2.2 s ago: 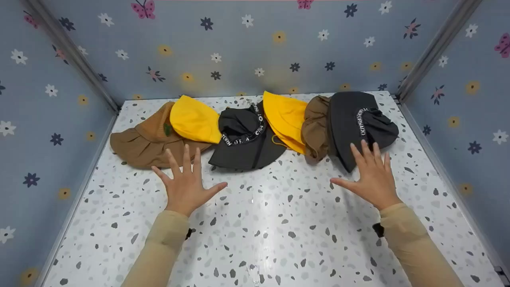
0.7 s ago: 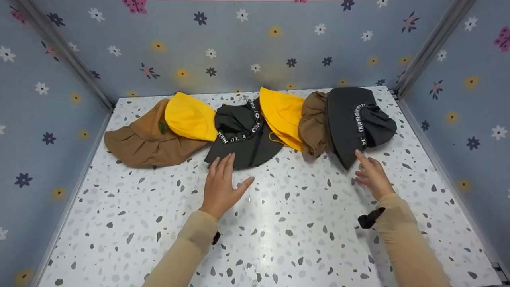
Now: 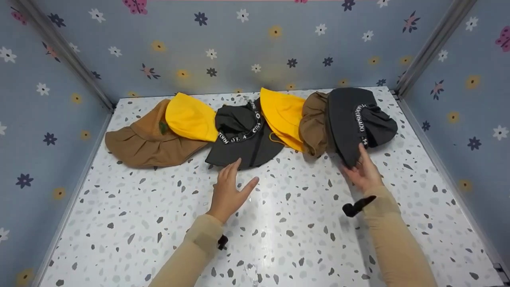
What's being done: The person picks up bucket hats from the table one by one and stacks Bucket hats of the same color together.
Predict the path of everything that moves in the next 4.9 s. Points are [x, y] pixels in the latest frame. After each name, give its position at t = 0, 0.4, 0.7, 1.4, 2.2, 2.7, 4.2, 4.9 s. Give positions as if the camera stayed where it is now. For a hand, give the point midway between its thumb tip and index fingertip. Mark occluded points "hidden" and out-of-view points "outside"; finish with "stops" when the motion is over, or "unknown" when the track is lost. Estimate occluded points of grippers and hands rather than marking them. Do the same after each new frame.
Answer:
black bucket hat with lettered band: [358, 123] [359, 122] [357, 121] [355, 118] [332, 120] [312, 122] [276, 138] [266, 128]
left hand: [243, 165] [245, 166] [245, 166] [257, 157] [262, 156] [260, 149] [240, 141] [235, 142]
right hand: [350, 145] [347, 144] [352, 144] [353, 132] [338, 135] [324, 140] [312, 157] [320, 144]

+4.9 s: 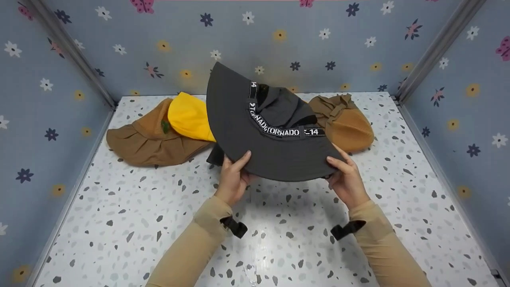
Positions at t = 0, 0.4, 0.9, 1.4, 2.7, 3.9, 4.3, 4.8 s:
black bucket hat with lettered band: [269, 129] [266, 132] [266, 137] [271, 140] [280, 152] [276, 159] [268, 162] [255, 170]
left hand: [238, 142] [237, 146] [245, 154] [256, 160] [240, 153] [219, 148] [207, 147] [188, 148]

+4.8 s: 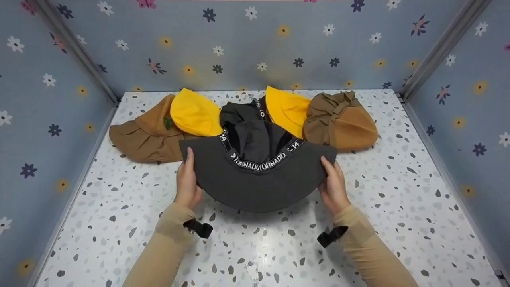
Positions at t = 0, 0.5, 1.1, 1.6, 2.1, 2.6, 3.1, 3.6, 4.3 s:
black bucket hat with lettered band: [257, 167] [238, 174] [222, 189] [216, 195] [216, 199] stops
left hand: [190, 144] [165, 147] [150, 160] [144, 169] [145, 175] [147, 179] stops
right hand: [317, 151] [292, 160] [275, 172] [269, 177] [267, 179] [267, 182] stops

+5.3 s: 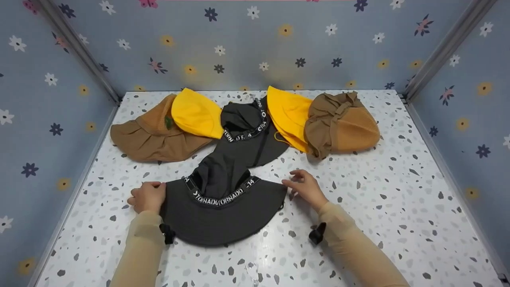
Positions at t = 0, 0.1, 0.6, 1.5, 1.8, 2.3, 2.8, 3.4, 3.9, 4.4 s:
brown ruffled bucket hat with bow: [340, 124] [340, 124] [340, 124] [340, 124] [340, 125] [341, 128] [341, 130] [331, 131] [315, 132] [299, 136]
left hand: [156, 181] [155, 179] [166, 167] [220, 164] [221, 167] [226, 166] [232, 167] [242, 166] [252, 161] [251, 156]
right hand: [281, 173] [287, 167] [308, 157] [313, 147] [312, 147] [314, 147] [320, 150] [310, 151] [300, 154] [290, 161]

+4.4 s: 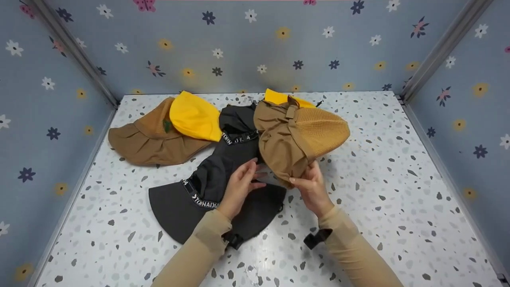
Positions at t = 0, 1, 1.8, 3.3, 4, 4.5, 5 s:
brown ruffled bucket hat with bow: [298, 138] [265, 154] [258, 151] [250, 148] [261, 152] [269, 149] [272, 149]
left hand: [250, 158] [237, 149] [239, 150] [252, 159] [259, 163] [252, 159] [247, 156]
right hand: [289, 163] [275, 176] [282, 176] [280, 167] [284, 171] [291, 168] [295, 169]

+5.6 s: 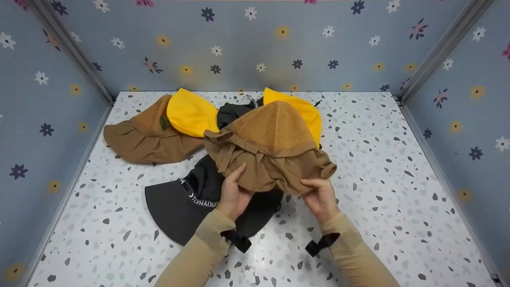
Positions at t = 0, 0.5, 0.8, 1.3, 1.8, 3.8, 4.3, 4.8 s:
brown ruffled bucket hat with bow: [273, 148] [268, 142] [268, 143] [274, 144] [286, 148] [341, 180] [343, 186] [341, 193]
left hand: [242, 156] [242, 154] [245, 157] [256, 162] [259, 167] [272, 176] stops
right hand: [297, 169] [300, 163] [298, 160] [300, 165] [317, 168] unknown

